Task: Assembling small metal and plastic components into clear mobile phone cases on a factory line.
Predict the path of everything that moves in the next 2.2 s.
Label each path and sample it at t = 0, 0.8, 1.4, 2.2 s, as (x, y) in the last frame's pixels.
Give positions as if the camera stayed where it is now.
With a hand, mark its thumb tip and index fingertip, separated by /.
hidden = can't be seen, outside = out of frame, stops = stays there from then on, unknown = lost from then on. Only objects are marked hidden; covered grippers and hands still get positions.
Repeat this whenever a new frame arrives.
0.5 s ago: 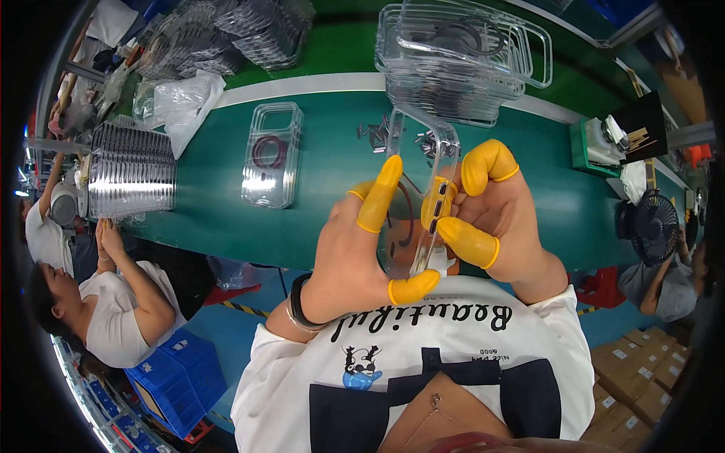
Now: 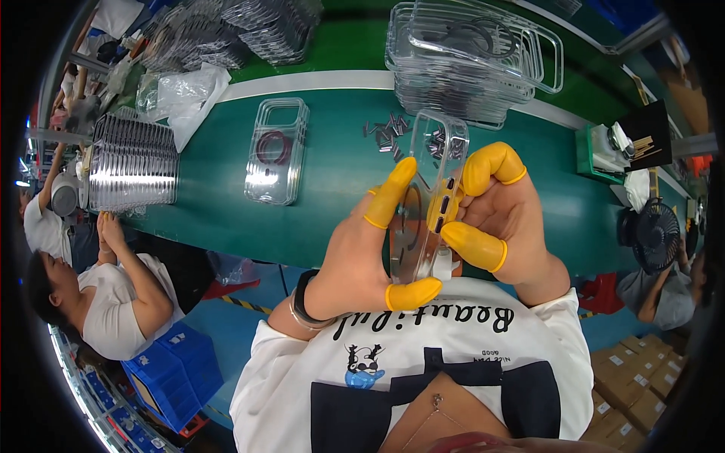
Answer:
left hand: (433, 284)/(409, 168) (433, 290)/(415, 173) (429, 290)/(407, 173) (437, 256)/(403, 163)
right hand: (449, 234)/(467, 175) (455, 238)/(473, 182) (452, 241)/(474, 197) (460, 228)/(502, 198)

